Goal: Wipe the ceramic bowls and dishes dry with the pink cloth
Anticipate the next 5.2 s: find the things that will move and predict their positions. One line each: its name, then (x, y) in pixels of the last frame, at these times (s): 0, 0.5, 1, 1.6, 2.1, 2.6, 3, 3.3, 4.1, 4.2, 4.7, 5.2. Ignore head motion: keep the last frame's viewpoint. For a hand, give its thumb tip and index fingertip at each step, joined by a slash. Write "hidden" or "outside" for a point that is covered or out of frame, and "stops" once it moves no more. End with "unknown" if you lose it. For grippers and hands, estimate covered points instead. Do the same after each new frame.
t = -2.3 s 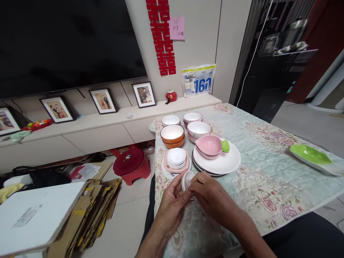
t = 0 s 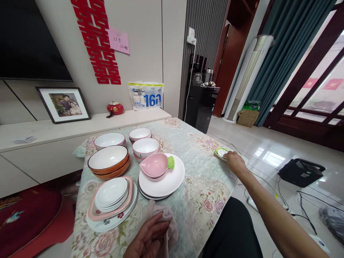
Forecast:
small white ceramic dish: (111, 192) (111, 192) (108, 194) (118, 210) (128, 231) (125, 234) (131, 232) (133, 232) (137, 229) (137, 227) (133, 233) (128, 246)
pink cloth: hidden (163, 233) outside outside (153, 257) (162, 234) (141, 235) (138, 236) (149, 242) (146, 247) (154, 226) (141, 243)
right hand: (224, 158)/(224, 158) (166, 182)/(156, 181) (122, 195)/(123, 203) (136, 214)/(127, 222) (157, 223)/(148, 222) (158, 221)/(154, 221) (141, 222)/(137, 226) (141, 238)/(142, 252) (148, 221)/(143, 233) (144, 221)/(139, 233) (156, 215)/(149, 222) (142, 217)/(131, 222)

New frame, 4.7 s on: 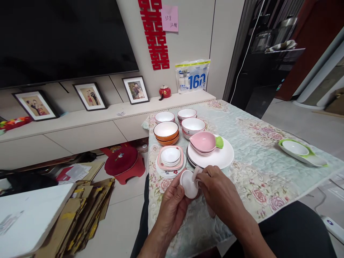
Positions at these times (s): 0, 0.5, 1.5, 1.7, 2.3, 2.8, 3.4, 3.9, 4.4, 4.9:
small white ceramic dish: (189, 184) (188, 190) (188, 187) (188, 187) (187, 189) (184, 190) (182, 182) (176, 173) (188, 167) (185, 167)
pink cloth: (203, 188) (195, 193) (196, 193) (196, 194) (197, 196) (193, 195) (188, 185) (181, 177) (196, 185) (199, 192)
left hand: (183, 185)/(186, 172) (186, 195)/(187, 173) (188, 193)/(194, 174) (189, 194)/(196, 175) (191, 202)/(189, 171) (185, 195)/(187, 172) (181, 189)/(183, 169) (177, 180)/(176, 163) (193, 178)/(189, 154) (191, 179)/(184, 154)
right hand: (205, 181)/(198, 183) (195, 176)/(187, 177) (195, 175)/(189, 176) (195, 176)/(188, 176) (195, 175)/(188, 177) (192, 177)/(186, 178) (187, 178)/(182, 178) (186, 173)/(176, 175) (195, 167)/(187, 171) (191, 172)/(187, 180)

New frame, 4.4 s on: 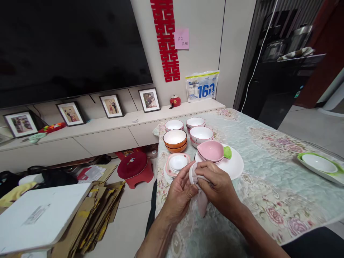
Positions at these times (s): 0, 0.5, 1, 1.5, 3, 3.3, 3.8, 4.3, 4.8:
small white ceramic dish: (194, 175) (192, 175) (189, 177) (185, 174) (176, 166) (178, 165) (180, 166) (182, 169) (182, 171)
pink cloth: (202, 193) (204, 202) (201, 184) (199, 211) (186, 185) (191, 187) (190, 178) (188, 180) (190, 183)
left hand: (199, 187)/(196, 162) (197, 187)/(191, 162) (187, 180)/(186, 165) (186, 183)/(181, 164) (173, 157)/(181, 154) (172, 155)/(184, 156) (185, 168)/(186, 161) (187, 176)/(187, 166) (187, 179)/(187, 170)
right hand: (201, 176)/(193, 179) (197, 180)/(193, 188) (202, 177)/(194, 180) (194, 189)/(188, 196) (183, 170)/(180, 168) (185, 170)/(182, 172) (190, 161)/(188, 154) (189, 158)/(185, 157) (190, 160)/(187, 160)

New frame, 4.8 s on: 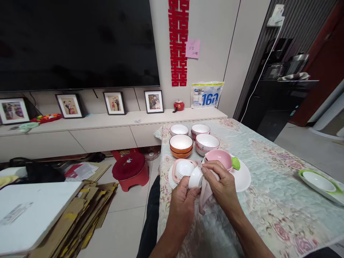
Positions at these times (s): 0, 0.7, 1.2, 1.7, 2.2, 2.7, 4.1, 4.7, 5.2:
pink cloth: (205, 192) (200, 203) (199, 205) (202, 202) (207, 202) (217, 205) (210, 199) (205, 204) (208, 201)
left hand: (201, 187)/(200, 178) (199, 182)/(196, 173) (197, 183)/(195, 174) (200, 184)/(199, 174) (204, 190)/(203, 182) (202, 189)/(202, 181) (205, 187)/(203, 183) (201, 185)/(199, 176) (198, 184)/(194, 172)
right hand: (203, 168)/(201, 168) (201, 183)/(197, 185) (201, 182)/(197, 184) (203, 178)/(198, 182) (205, 176)/(199, 177) (212, 173)/(207, 172) (208, 177)/(209, 179) (204, 182)/(201, 185) (206, 181)/(207, 182)

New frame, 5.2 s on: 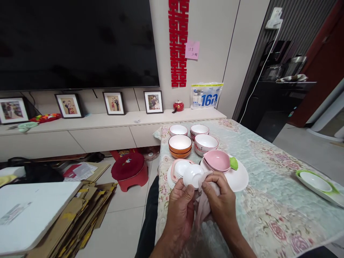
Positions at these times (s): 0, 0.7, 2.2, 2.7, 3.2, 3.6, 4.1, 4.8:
small white ceramic dish: (193, 177) (199, 195) (199, 186) (197, 185) (198, 188) (197, 184) (198, 185) (203, 185)
pink cloth: (205, 201) (211, 212) (216, 218) (205, 207) (211, 212) (215, 219) (215, 215) (217, 214)
left hand: (196, 184)/(192, 172) (206, 198)/(205, 202) (199, 191)/(198, 181) (199, 191)/(198, 181) (201, 193)/(200, 182) (193, 186)/(191, 177) (200, 190)/(196, 177) (201, 189)/(201, 178)
right hand: (203, 181)/(205, 182) (205, 189)/(199, 187) (211, 180)/(201, 180) (202, 187)/(200, 171) (204, 186)/(201, 180) (205, 189)/(204, 187) (205, 186)/(201, 176) (209, 186)/(207, 191)

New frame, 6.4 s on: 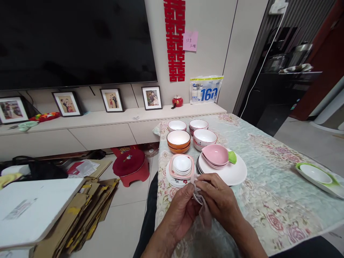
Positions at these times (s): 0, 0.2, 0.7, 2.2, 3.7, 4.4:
small white ceramic dish: (198, 195) (196, 188) (198, 185) (199, 191) (198, 190) (199, 197)
pink cloth: (203, 204) (201, 202) (211, 209) (205, 207) (203, 216) (211, 217)
left hand: (194, 184)/(202, 185) (200, 187)/(203, 176) (206, 195)/(199, 169) (203, 188)/(209, 179) (205, 195)/(203, 179) unknown
right hand: (202, 188)/(192, 183) (203, 186)/(195, 181) (206, 184)/(198, 178) (206, 186)/(201, 189) (206, 192)/(201, 195) (207, 196)/(203, 202)

